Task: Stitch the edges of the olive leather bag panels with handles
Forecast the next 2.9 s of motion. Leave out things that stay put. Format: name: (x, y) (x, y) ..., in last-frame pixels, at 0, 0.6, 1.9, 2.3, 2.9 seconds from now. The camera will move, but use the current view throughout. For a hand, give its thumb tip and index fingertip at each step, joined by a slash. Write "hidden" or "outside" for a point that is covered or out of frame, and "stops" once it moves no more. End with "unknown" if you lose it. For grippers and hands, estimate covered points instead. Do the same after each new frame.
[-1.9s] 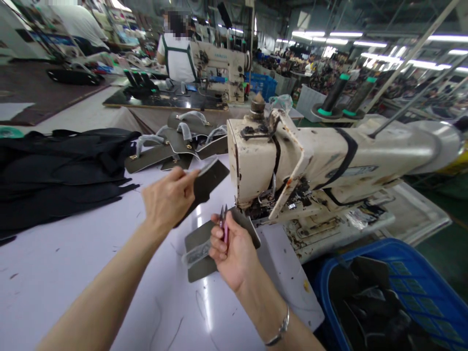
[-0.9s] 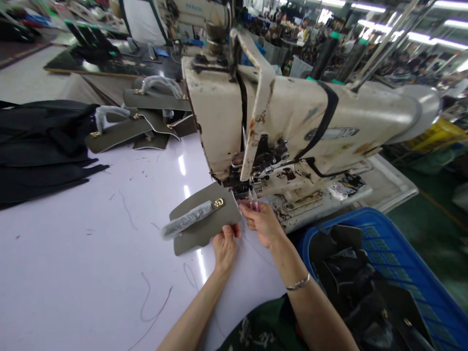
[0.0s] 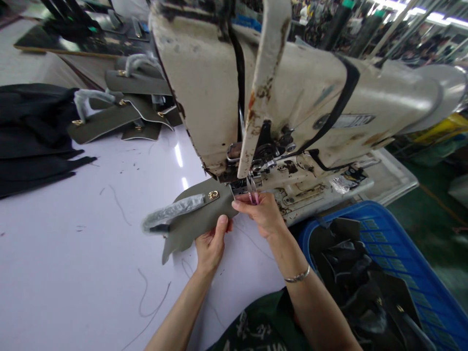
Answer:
olive leather panel with wrapped handle: (199, 214) (202, 215) (204, 214) (201, 214) (184, 217)
pink thread snips: (253, 193) (255, 195) (255, 202) (251, 210) (254, 210)
right hand: (229, 203)/(233, 201) (235, 198)/(240, 210) (243, 206)/(241, 219) (234, 209)/(235, 222) (234, 209)/(235, 217)

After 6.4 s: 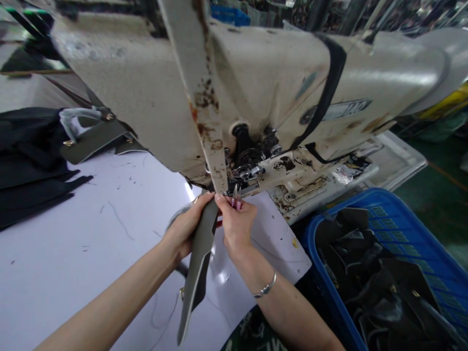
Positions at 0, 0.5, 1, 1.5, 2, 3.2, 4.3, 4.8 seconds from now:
olive leather panel with wrapped handle: (199, 258) (239, 243) (239, 234) (231, 242) (231, 237) (229, 231) (213, 222) (199, 220)
pink thread snips: (235, 199) (245, 190) (245, 193) (249, 201) (251, 208) (248, 197) (244, 194) (240, 195)
left hand: (216, 195)/(222, 202) (218, 197)/(224, 196) (220, 193)/(230, 191) (198, 240)/(193, 231) (233, 220)/(228, 218) (220, 205)/(221, 202) (220, 189)/(218, 182) (212, 188)/(213, 182)
right hand: (217, 194)/(216, 201) (218, 197)/(224, 199) (220, 203)/(225, 205) (222, 212)/(231, 221) (229, 214)/(230, 215) (227, 199)/(236, 208) (225, 193)/(229, 205) (222, 195)/(221, 204)

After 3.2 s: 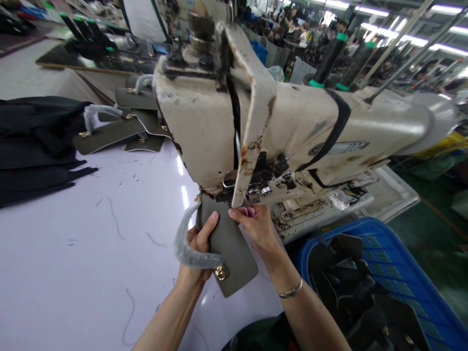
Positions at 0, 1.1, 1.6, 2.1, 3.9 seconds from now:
olive leather panel with wrapped handle: (225, 244) (212, 231) (197, 228) (196, 225) (201, 224)
left hand: (221, 215)/(221, 212) (224, 200)/(222, 192) (216, 197)/(217, 192) unknown
right hand: (229, 211)/(236, 221) (227, 204)/(229, 217) (224, 206)/(222, 215) stops

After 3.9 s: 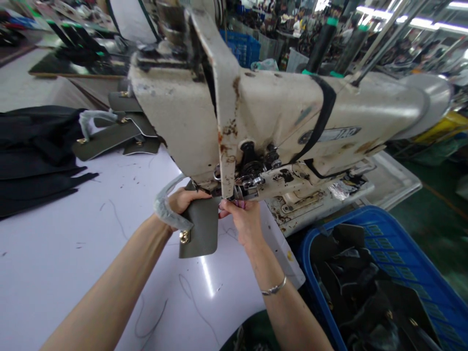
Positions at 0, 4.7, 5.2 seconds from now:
olive leather panel with wrapped handle: (200, 220) (206, 208) (206, 207)
pink thread snips: (239, 202) (251, 197) (251, 200)
right hand: (222, 202)/(221, 208) (232, 201)/(234, 203) (234, 204)/(240, 212)

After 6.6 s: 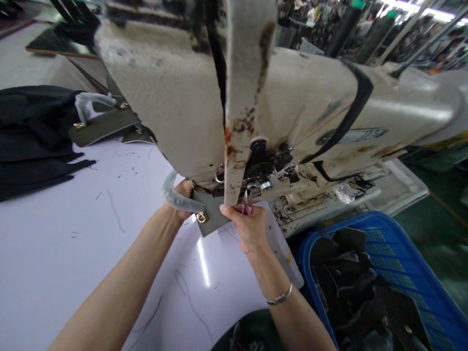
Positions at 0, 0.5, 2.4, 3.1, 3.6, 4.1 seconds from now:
olive leather panel with wrapped handle: (208, 209) (208, 210) (201, 202) (203, 203) (187, 194) (173, 196)
pink thread snips: (246, 205) hidden (230, 213) (233, 214) (233, 212) (237, 208)
left hand: (209, 177)/(204, 171) (205, 175)/(208, 175) (186, 151)/(197, 151) unknown

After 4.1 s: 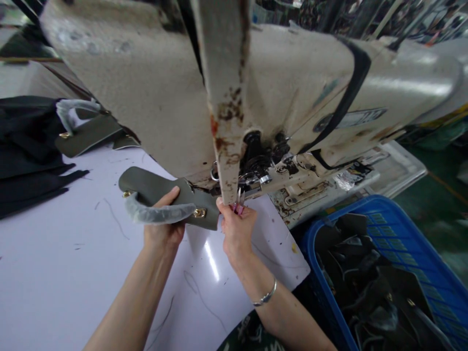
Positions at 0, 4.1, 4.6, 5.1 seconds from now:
olive leather panel with wrapped handle: (172, 198) (148, 237) (190, 265) (236, 253)
pink thread snips: (238, 205) (232, 201) (236, 200) (243, 195)
right hand: (219, 198)/(227, 215) (216, 191)/(212, 210) (218, 194)/(218, 211) (223, 198)/(227, 208)

